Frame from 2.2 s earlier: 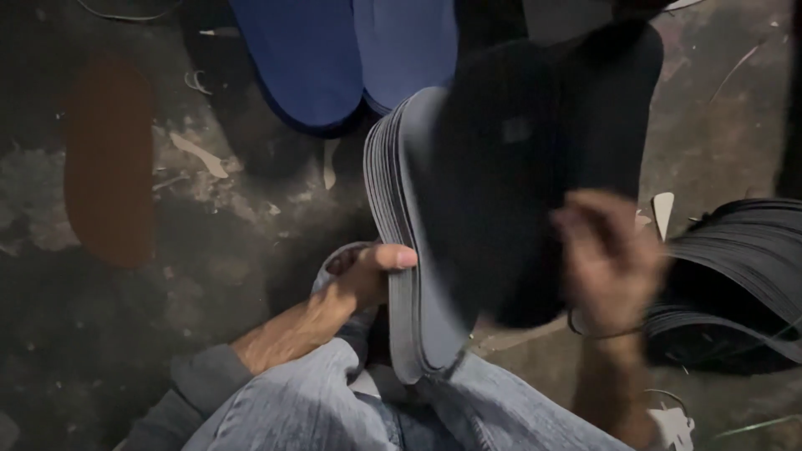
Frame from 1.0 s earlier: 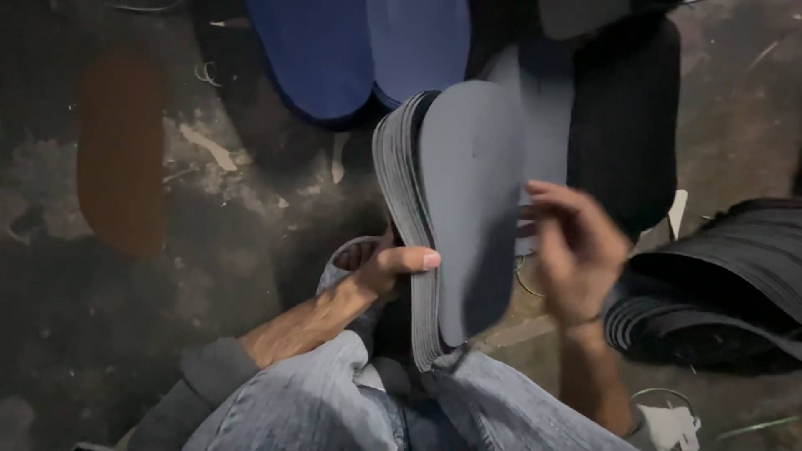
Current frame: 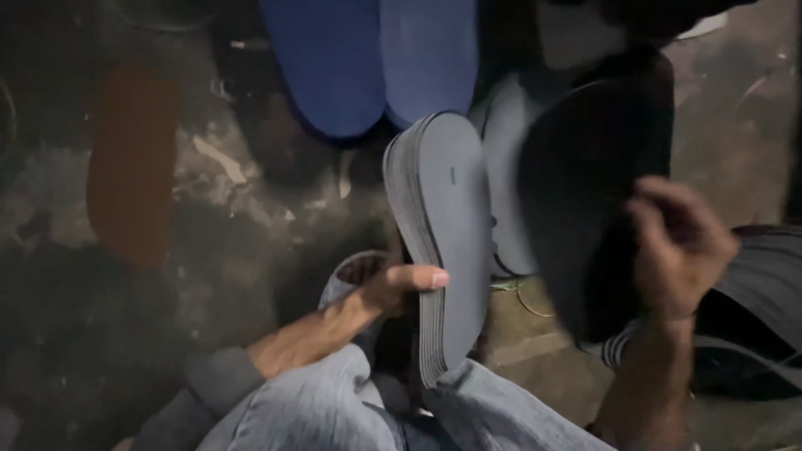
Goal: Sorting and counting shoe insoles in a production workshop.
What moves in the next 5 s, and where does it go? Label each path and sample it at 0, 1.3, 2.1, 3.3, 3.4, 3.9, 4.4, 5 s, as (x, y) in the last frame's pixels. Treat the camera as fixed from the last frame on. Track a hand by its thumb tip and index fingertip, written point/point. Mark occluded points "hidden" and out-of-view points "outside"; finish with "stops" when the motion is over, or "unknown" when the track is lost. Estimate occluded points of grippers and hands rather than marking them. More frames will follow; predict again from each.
stack of grey and black insoles: (441, 238) (431, 236) (449, 229) (442, 232) (419, 240) (435, 237) (441, 238) (433, 236)
grey insole: hidden hidden hidden (454, 214) (469, 202) hidden hidden hidden
left hand: (437, 274)/(459, 236) (427, 274)/(461, 225) (444, 275)/(466, 241) (445, 273)/(470, 238) (444, 272)/(464, 234) (447, 277)/(471, 224) (451, 275)/(475, 229) (454, 270)/(468, 247)
right hand: (626, 205)/(634, 190) (605, 235)/(623, 199) (519, 235)/(535, 211) (497, 248)/(505, 228) (521, 235)/(530, 220) (615, 214)/(626, 199) (533, 225)/(550, 202) (514, 241)/(524, 221)

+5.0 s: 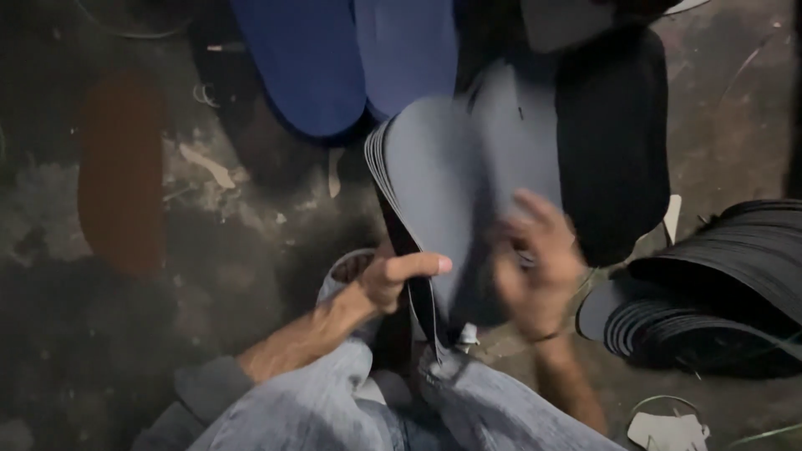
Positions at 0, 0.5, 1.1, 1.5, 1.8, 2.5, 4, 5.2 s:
stack of grey and black insoles: (416, 232) (421, 226) (432, 217) (432, 227) (421, 232) hidden hidden hidden
stack of grey and black insoles: hidden hidden hidden hidden hidden hidden (492, 236) (417, 227)
grey insole: hidden hidden hidden (435, 221) (510, 171) hidden hidden hidden
left hand: (438, 265)/(453, 240) (432, 265)/(456, 192) (433, 265)/(452, 237) (436, 269)/(460, 220) (436, 274)/(459, 242) (434, 257)/(428, 187) (465, 345)/(449, 202) (422, 269)/(444, 243)
right hand: (497, 231)/(507, 211) (619, 206)/(629, 167) (501, 228)/(509, 201) (515, 227)/(527, 201) (527, 218)/(534, 193) (523, 213)/(535, 198) (501, 284)/(529, 239) (480, 240)/(495, 217)

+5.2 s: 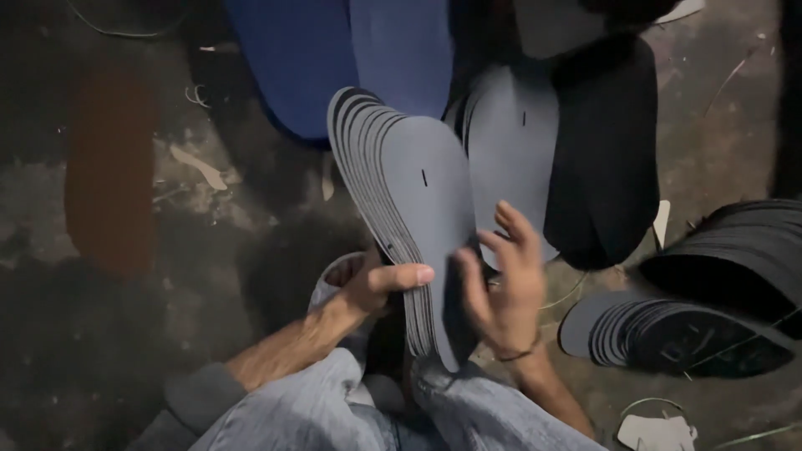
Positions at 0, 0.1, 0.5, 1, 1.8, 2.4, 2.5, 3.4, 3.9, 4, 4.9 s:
stack of grey and black insoles: (414, 232) (382, 226) (405, 227) (386, 224) (412, 228) (416, 231) (425, 221) (417, 224) (396, 225) (409, 227) (414, 226)
grey insole: (432, 232) (457, 208) hidden hidden hidden hidden hidden hidden hidden hidden hidden
black insole: hidden hidden hidden hidden hidden hidden hidden hidden (467, 200) (533, 182) hidden
left hand: (419, 274)/(440, 247) (417, 274)/(438, 238) (416, 277)/(432, 239) (417, 276)/(435, 237) (425, 275)/(443, 235) (427, 278)/(458, 228) (430, 274)/(453, 234) (430, 277)/(451, 227) (428, 278)/(445, 246) (427, 279)/(446, 240) (435, 287)/(454, 212)
right hand: (476, 245)/(492, 221) (508, 225)/(522, 203) (566, 221)/(563, 213) (496, 234)/(509, 214) (485, 238)/(495, 223) (598, 196)/(612, 177) (519, 226)/(541, 197) (491, 239)/(500, 213) (528, 224)/(538, 205) (593, 203)/(600, 182) (605, 200)/(621, 178)

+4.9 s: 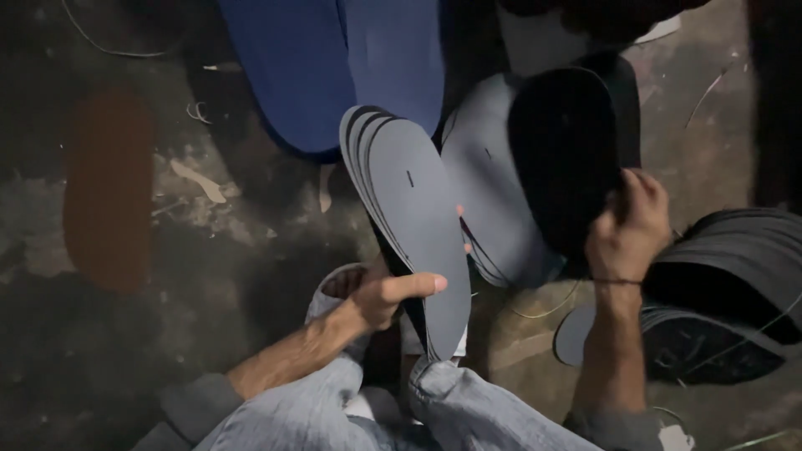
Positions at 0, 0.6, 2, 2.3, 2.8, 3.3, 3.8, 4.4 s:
stack of grey and black insoles: hidden hidden hidden hidden hidden hidden (671, 291) (440, 229)
grey insole: hidden hidden (429, 216) (497, 180) hidden hidden hidden hidden
left hand: (435, 288)/(453, 214) (442, 281)/(454, 242) (443, 292)/(461, 232) (445, 292)/(456, 236) (435, 301)/(449, 224) (410, 244)/(405, 208) (413, 246)/(415, 224) (460, 384)/(468, 237)
right hand: (603, 201)/(620, 179) (487, 233)/(493, 214) (543, 218)/(555, 191) (541, 213)/(545, 193) (537, 224)/(546, 211) (641, 271)/(691, 235) (713, 309)/(734, 294) (461, 292)/(491, 257)

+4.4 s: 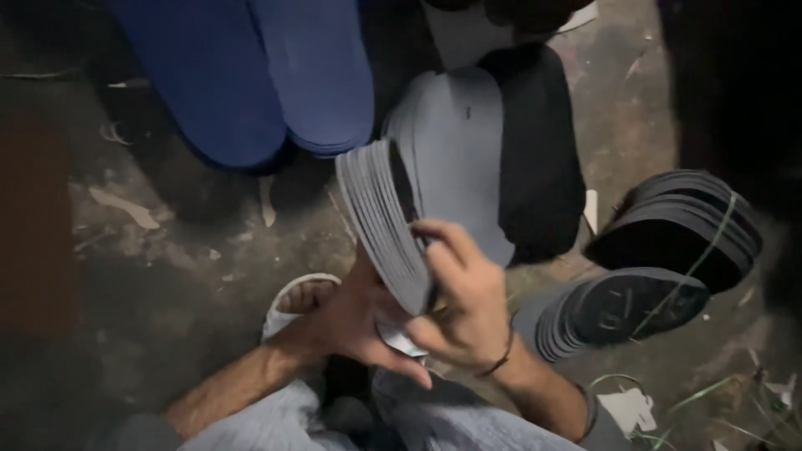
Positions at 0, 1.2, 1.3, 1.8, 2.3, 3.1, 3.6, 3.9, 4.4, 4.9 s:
stack of grey and black insoles: (386, 228) (369, 248) (363, 257) (362, 240) (360, 243) (358, 226) (341, 232) (360, 225) (353, 233) (345, 244)
left hand: (421, 382)/(414, 234) (353, 268)/(369, 282) (351, 266)/(371, 282) (357, 272)/(378, 284) (361, 282)/(385, 260) (370, 274)/(389, 247) (367, 274)/(395, 227) (374, 276)/(398, 233) (374, 276)/(391, 239) (361, 274)/(390, 268)
right hand: (413, 289)/(438, 252) (392, 254)/(415, 203) (383, 259)/(406, 207) (424, 242)/(431, 211) (424, 235)/(429, 218) (438, 227)/(435, 212) (480, 206)/(481, 190) (434, 226)/(442, 200) (489, 216)/(497, 194) (483, 213)/(482, 203)

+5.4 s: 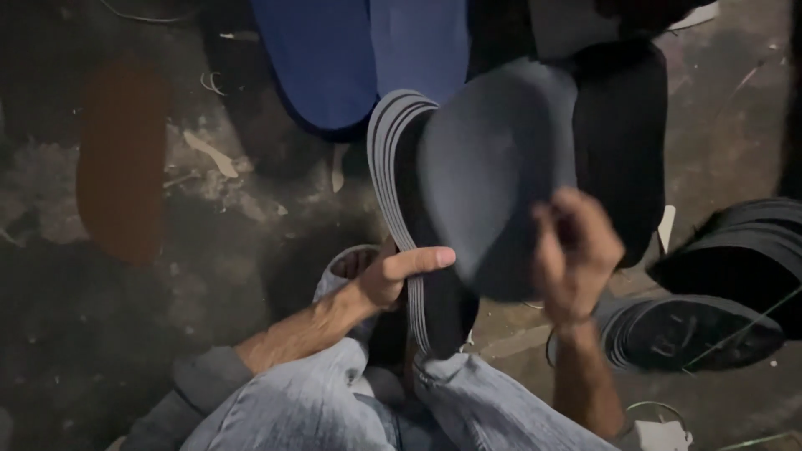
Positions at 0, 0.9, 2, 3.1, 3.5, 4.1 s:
stack of grey and black insoles: (411, 225) (422, 225) (406, 222) (437, 214) (434, 218) hidden
left hand: (439, 262)/(459, 240) (449, 265)/(462, 227) (449, 260)/(461, 224) (460, 268)/(477, 198) (461, 270)/(471, 203) (452, 269)/(451, 210)
right hand: (535, 214)/(544, 196) (534, 206)/(545, 189) (534, 218)/(542, 199) (553, 213)/(569, 193) (517, 220)/(534, 194) (528, 233)/(534, 219)

